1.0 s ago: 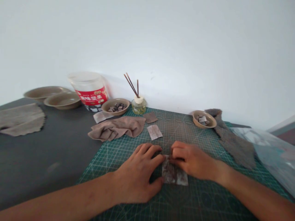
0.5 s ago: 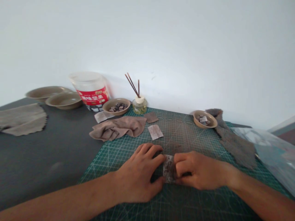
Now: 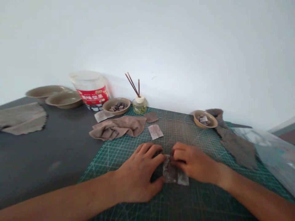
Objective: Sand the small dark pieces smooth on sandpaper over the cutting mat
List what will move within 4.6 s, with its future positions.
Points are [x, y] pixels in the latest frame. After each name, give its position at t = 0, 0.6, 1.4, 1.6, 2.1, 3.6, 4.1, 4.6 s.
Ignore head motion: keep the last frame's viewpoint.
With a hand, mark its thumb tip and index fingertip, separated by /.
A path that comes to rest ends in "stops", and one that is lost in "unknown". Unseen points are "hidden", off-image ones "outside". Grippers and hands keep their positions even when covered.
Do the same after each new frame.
small dark piece: [172, 160] [178, 176] [178, 175] [171, 165] [175, 171] [175, 156] [173, 172] [178, 151]
left hand: [162, 180]/[168, 163] [162, 180]/[168, 162] [162, 180]/[168, 163] [162, 180]/[168, 163] [162, 181]/[168, 163] [163, 179]/[168, 162] [163, 180]/[169, 162] [171, 162]/[176, 151]
right hand: [175, 164]/[179, 168] [179, 180]/[184, 184] [178, 180]/[182, 183] [172, 169]/[177, 173] [176, 174]/[180, 178] [177, 165]/[183, 168] [178, 173]/[182, 174] [179, 156]/[181, 154]

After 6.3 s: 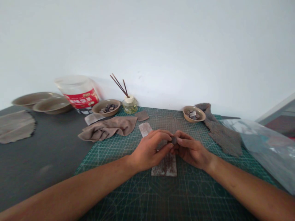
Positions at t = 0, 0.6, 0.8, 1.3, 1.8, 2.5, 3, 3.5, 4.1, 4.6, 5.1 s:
left hand: [170, 146]/[171, 142] [170, 144]/[174, 141] [171, 144]/[174, 138] [170, 143]/[172, 135] [168, 144]/[170, 138] [170, 146]/[171, 140] stops
right hand: [177, 140]/[177, 142] [175, 138]/[172, 142] [176, 139]/[172, 143] [175, 139]/[171, 142] [174, 139]/[171, 142] [173, 141]/[169, 147] [174, 143]/[169, 147] [174, 143]/[169, 143] [175, 145]/[170, 145] [175, 145]/[171, 143] [175, 143]/[170, 142]

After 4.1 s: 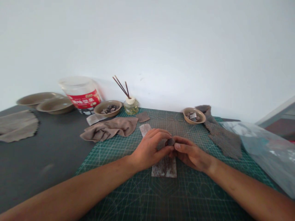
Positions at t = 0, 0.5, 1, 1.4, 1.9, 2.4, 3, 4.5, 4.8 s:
small dark piece: [171, 142] [171, 142] [171, 142] [171, 142] [171, 142] [172, 140] [174, 143] [177, 136] [178, 136]
left hand: [171, 148]/[172, 141] [172, 149]/[172, 141] [171, 148]/[171, 141] [171, 148]/[172, 142] [170, 149]/[171, 139] [150, 119]/[164, 122] [159, 133]/[162, 123] [157, 128]/[157, 130] [159, 131]/[158, 129]
right hand: [175, 146]/[170, 146] [175, 146]/[171, 145] [175, 144]/[170, 143] [175, 144]/[170, 143] [175, 144]/[170, 143] [175, 140]/[170, 141] [177, 146]/[172, 139] [175, 140]/[175, 137] [178, 138]/[176, 135]

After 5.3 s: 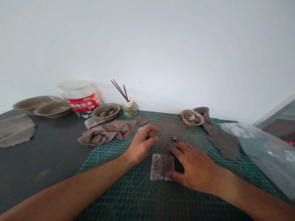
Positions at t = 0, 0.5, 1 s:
left hand: [159, 137]/[158, 133] [157, 139]/[160, 136] [160, 175]/[165, 159]
right hand: [168, 175]/[170, 154] [172, 173]/[173, 163] [172, 181]/[174, 160]

